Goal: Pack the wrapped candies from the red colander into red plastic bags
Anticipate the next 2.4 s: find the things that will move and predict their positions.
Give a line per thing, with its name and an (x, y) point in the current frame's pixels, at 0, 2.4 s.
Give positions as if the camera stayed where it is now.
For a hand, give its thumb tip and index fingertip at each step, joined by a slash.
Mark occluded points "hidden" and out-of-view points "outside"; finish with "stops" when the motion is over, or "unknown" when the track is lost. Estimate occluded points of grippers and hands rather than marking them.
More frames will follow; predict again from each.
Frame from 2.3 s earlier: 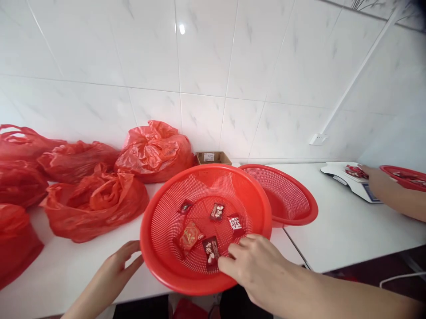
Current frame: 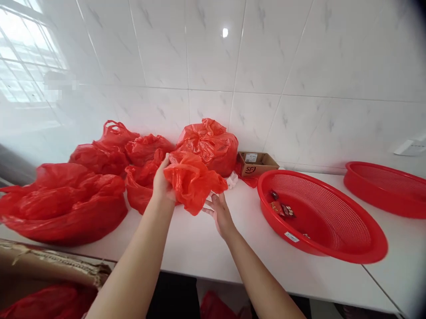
right hand: (212, 197)/(209, 188) (250, 258)/(246, 257)

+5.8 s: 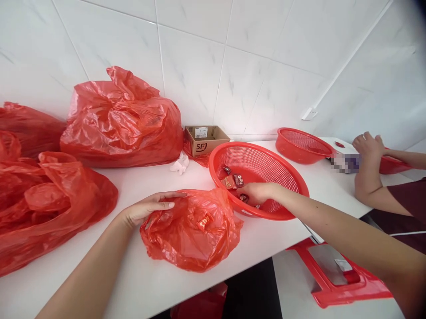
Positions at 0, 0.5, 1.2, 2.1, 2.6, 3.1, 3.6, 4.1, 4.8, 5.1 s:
small red plastic bag: (192, 229) (198, 234) (189, 230) (189, 229) (187, 230) (189, 236) (190, 227) (193, 222) (188, 221) (189, 225)
pair of dark red and white candy packets: (246, 183) (249, 169) (185, 222) stops
orange-red candy packet: (229, 183) (229, 183) (229, 183) (238, 171) (235, 182) (180, 221) (198, 218) stops
left hand: (175, 206)/(188, 197) (183, 208)/(198, 201) (176, 206)/(187, 194) (174, 203)/(184, 192) (167, 211)/(171, 190) (163, 219)/(176, 198) (167, 212)/(183, 193) (170, 211)/(185, 192) (167, 203)/(176, 178) (170, 204)/(177, 179)

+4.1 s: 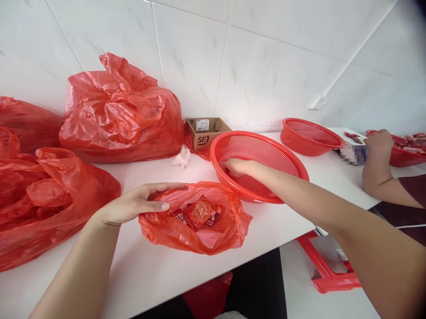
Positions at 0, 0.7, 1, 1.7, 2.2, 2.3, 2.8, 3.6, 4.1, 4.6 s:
red plastic colander: (259, 166) (259, 167) (260, 168) (303, 177) stops
small red plastic bag: (196, 217) (191, 216) (192, 220) (198, 218) (220, 219) (229, 225) (201, 285) (212, 248) (207, 202) (205, 213)
left hand: (171, 206)/(186, 187) (169, 199)/(178, 173) (172, 199)/(179, 174) unknown
right hand: (227, 172)/(226, 173) (246, 205)/(243, 185) (250, 212)/(240, 198) (278, 178)/(276, 170) (288, 105)/(292, 85) (281, 117)/(280, 95) (226, 170)/(218, 157) (233, 171)/(228, 186) (213, 152)/(219, 163) (206, 150)/(211, 166)

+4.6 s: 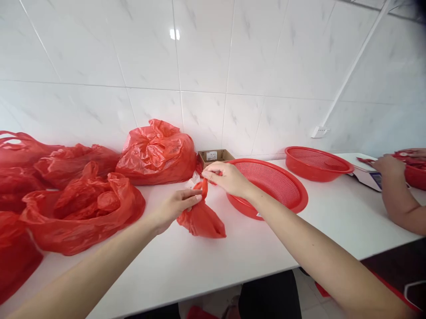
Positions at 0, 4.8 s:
red plastic colander: (318, 164) (326, 168)
left hand: (205, 196)/(205, 196) (227, 208)/(226, 207)
right hand: (202, 172)/(207, 183) (318, 175)/(316, 172)

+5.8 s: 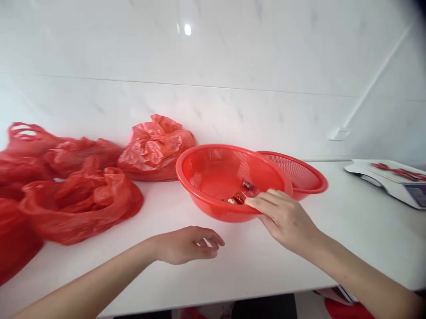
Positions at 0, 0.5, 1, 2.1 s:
red plastic colander: (233, 182) (254, 194) (250, 193) (250, 193)
small red plastic bag: (103, 191) (82, 194) (27, 162) (189, 224)
left hand: (218, 253)/(223, 251) (95, 196)/(91, 190) (23, 147)/(27, 149) (148, 209)/(151, 207)
right hand: (263, 205)/(246, 200) (248, 214)/(238, 204) (124, 265)/(117, 246) (244, 236)/(247, 235)

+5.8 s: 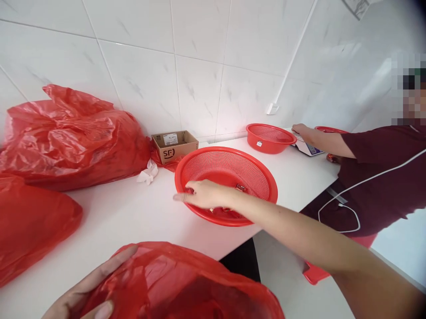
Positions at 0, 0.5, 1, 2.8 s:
small red plastic bag: hidden hidden (178, 261) (169, 265)
red and gold candy packet: hidden (214, 195) (207, 163) (177, 240)
right hand: (179, 198)/(188, 192) (220, 212)/(207, 192) (207, 181)/(194, 164) (199, 198)/(195, 189)

